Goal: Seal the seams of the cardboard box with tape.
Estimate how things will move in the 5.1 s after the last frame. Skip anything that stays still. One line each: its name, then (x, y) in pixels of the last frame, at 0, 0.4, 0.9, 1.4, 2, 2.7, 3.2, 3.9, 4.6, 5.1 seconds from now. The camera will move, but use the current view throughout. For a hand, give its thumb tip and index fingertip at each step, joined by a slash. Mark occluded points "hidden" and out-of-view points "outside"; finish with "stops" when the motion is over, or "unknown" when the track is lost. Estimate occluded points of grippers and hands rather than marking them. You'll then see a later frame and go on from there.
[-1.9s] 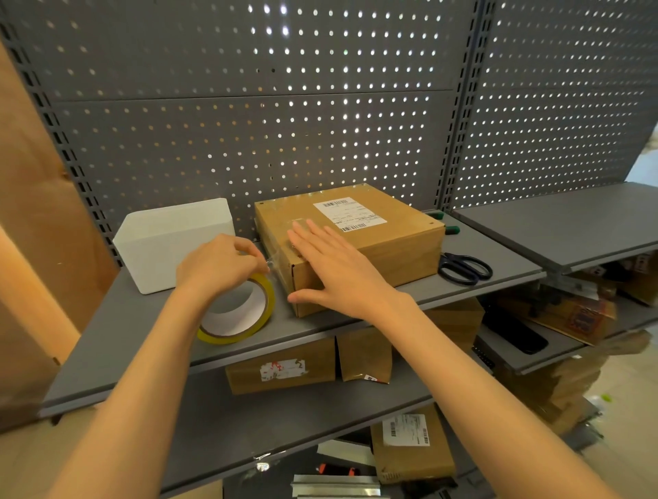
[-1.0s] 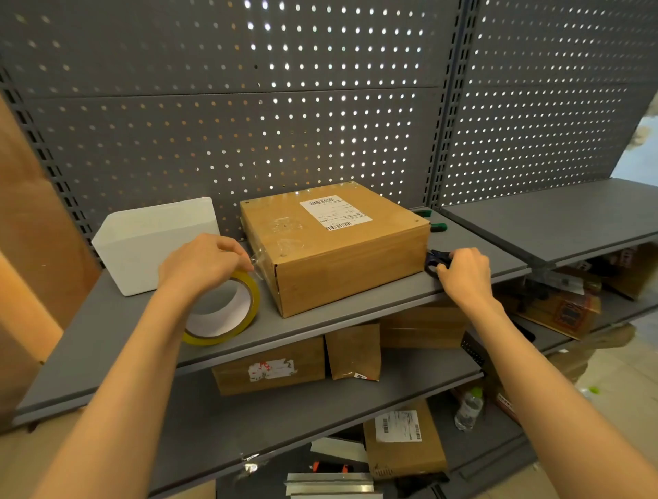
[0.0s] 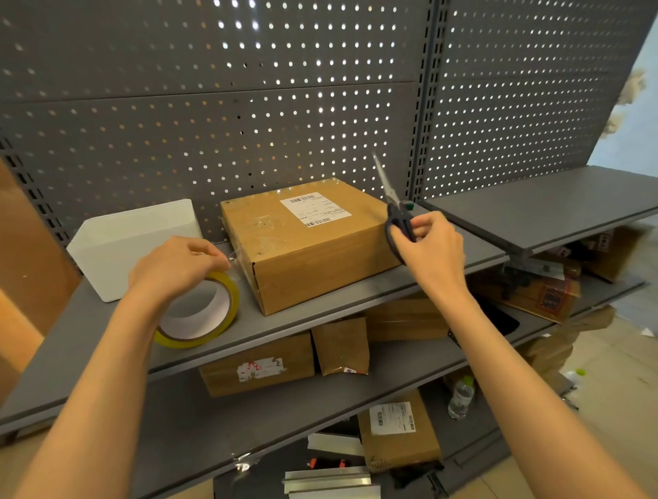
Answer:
yellow tape roll: (196, 310) (196, 309) (196, 309) (196, 309) (194, 309) (190, 310) (176, 312) (177, 296) (185, 295) (176, 295)
dark-handled scissors: (396, 211) (297, 267) (292, 321) (280, 317) (259, 291) (259, 301) (260, 285) (300, 228) (372, 203) (429, 233)
left hand: (227, 256)/(229, 266) (227, 255)/(230, 265) (226, 257)/(231, 265) (226, 255)/(232, 266) (226, 257)/(231, 266) (219, 252)/(193, 279) (200, 254)/(187, 276) (198, 296)/(183, 299) (199, 292)/(185, 272) (227, 262)/(229, 245)
right hand: (390, 218)/(408, 220) (272, 285)/(316, 273) (271, 334)/(319, 340) (262, 325)/(304, 341) (244, 298)/(279, 323) (244, 315)/(280, 323) (240, 296)/(283, 298) (296, 247)/(314, 237) (372, 216)/(374, 209) (433, 240)/(437, 245)

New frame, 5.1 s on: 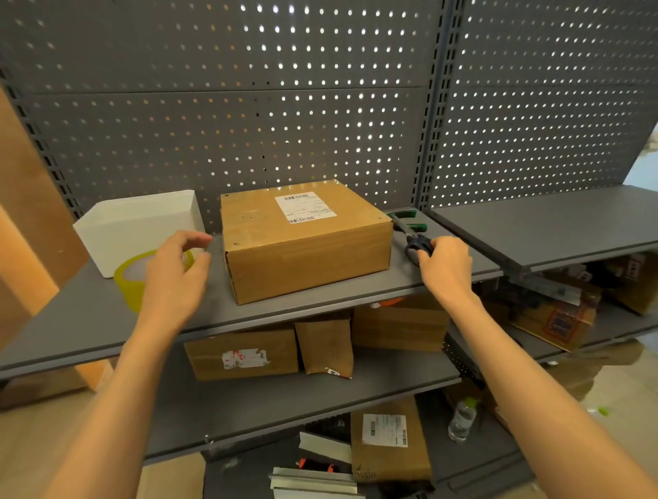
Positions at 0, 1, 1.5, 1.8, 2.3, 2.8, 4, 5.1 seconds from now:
yellow tape roll: (147, 279) (147, 279) (147, 279) (147, 279) (147, 279) (147, 279) (147, 279) (318, 222)
dark-handled scissors: (414, 240) (412, 260) stops
left hand: (203, 249)/(209, 233) (248, 259)/(226, 215) (247, 266)/(220, 227) (262, 262)/(220, 231) (210, 244)/(205, 227) (230, 236)/(220, 221) (182, 233)/(189, 215) (321, 201)/(328, 195)
right hand: (421, 248)/(426, 254) (237, 237)/(231, 209) (232, 258)/(228, 225) (230, 256)/(226, 236) (239, 241)/(236, 213) (233, 247)/(240, 218) (288, 226)/(304, 208) (325, 194)/(314, 178)

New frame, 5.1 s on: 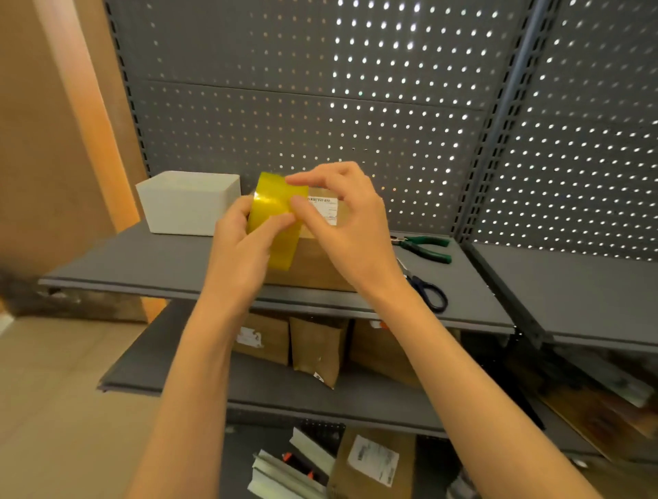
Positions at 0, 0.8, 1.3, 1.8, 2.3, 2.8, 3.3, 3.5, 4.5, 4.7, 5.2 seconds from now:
yellow tape roll: (278, 220) (317, 235) (298, 245) (306, 227) (323, 239) (360, 251) (365, 258) (353, 263) (341, 223) (332, 209) (339, 196)
left hand: (290, 202)/(295, 198) (331, 221)/(333, 212) (312, 238)/(317, 220) (326, 208)/(327, 200) (341, 222)/(351, 203) (383, 235)/(384, 216) (384, 216)/(384, 234) (365, 224)/(371, 229) (391, 192)/(339, 205) (383, 194)/(336, 195) (388, 201)/(365, 188)
right hand: (293, 196)/(287, 179) (316, 203)/(307, 188) (300, 216)/(297, 207) (310, 190)/(310, 196) (325, 208)/(330, 199) (364, 219)/(360, 217) (368, 191)/(368, 191) (361, 194)/(362, 193) (396, 174)/(394, 180) (417, 179)/(416, 189) (413, 226)/(411, 233)

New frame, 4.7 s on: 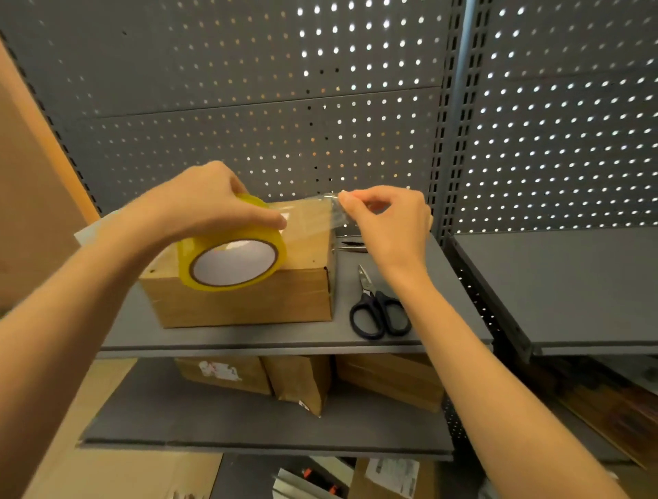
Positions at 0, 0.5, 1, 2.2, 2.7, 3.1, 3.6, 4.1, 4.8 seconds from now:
yellow tape roll: (232, 247) (251, 225) (256, 225) (260, 232) (259, 233) (255, 232) (242, 235) (240, 236) (222, 238)
left hand: (297, 217)/(249, 223) (314, 219)/(285, 210) (318, 224)/(297, 207) (321, 224)/(306, 207) (326, 222)/(305, 207) (315, 230)/(305, 205) (306, 234)/(292, 221) (308, 237)/(290, 226) (285, 227)/(277, 222)
right hand: (340, 190)/(339, 202) (357, 239)/(356, 248) (353, 252)/(355, 261) (343, 257)/(341, 233) (294, 260)/(333, 231) (297, 261)/(329, 234) stops

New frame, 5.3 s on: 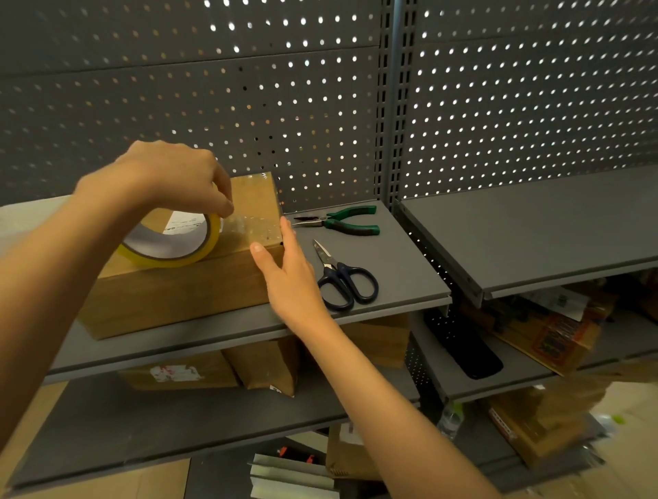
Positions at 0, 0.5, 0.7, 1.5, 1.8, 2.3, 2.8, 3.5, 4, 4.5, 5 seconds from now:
dark-handled scissors: (340, 276) (340, 276) (336, 275) (325, 235) (312, 230) (292, 293) (292, 290) (277, 286) (269, 282) (267, 286) (261, 277)
left hand: (236, 205)/(230, 202) (247, 212)/(240, 202) (247, 210)/(240, 206) (249, 213)/(234, 205) (248, 208)/(238, 203) (246, 207)/(237, 201) (246, 207)/(239, 202) (246, 208)/(239, 205) (248, 206)/(239, 202) (249, 207)/(241, 203) (222, 196)/(215, 197)
right hand: (253, 240)/(282, 210) (331, 264)/(340, 267) (333, 284)/(345, 277) (311, 247)/(325, 253) (286, 231)/(295, 254) (292, 280)/(264, 349) (294, 275)/(269, 348) (277, 267)/(247, 336) (262, 257)/(243, 323) (255, 269)/(250, 322) (243, 262)/(242, 315)

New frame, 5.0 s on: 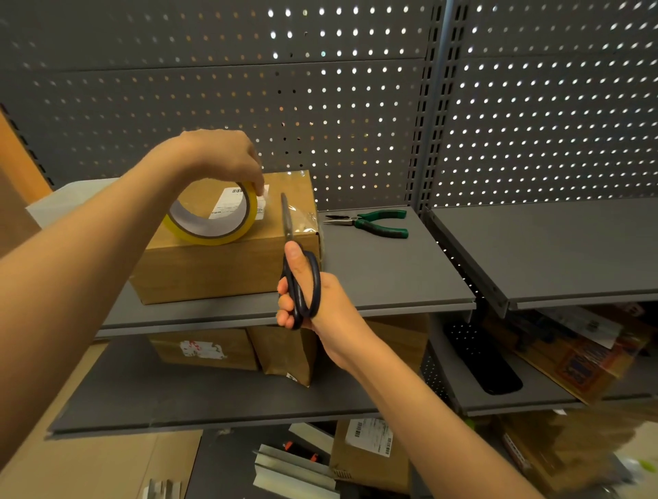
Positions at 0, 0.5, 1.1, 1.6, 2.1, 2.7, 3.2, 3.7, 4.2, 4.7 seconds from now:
yellow tape roll: (210, 207) (196, 207) (193, 207) (188, 209) (167, 245) (25, 267) (67, 282) (77, 276) (57, 275) (57, 275)
dark-handled scissors: (295, 263) (319, 210) (372, 261) (367, 261) (396, 264) stops
left hand: (268, 186)/(261, 187) (249, 172)/(219, 191) (247, 172)/(218, 188) (246, 176)/(221, 188) (224, 206)/(198, 216) (33, 257)/(24, 255) (61, 281)/(54, 284) (78, 291)/(64, 288) (167, 228)/(191, 178) (314, 234)/(324, 177)
right hand: (284, 245)/(279, 292) (303, 224)/(298, 240) (376, 260)/(387, 260) (375, 259)/(382, 254) (326, 204)/(317, 198) (135, 215)/(132, 208) (85, 233)/(91, 226) (96, 237)/(102, 229) (185, 207)/(178, 196) (332, 215)/(326, 193)

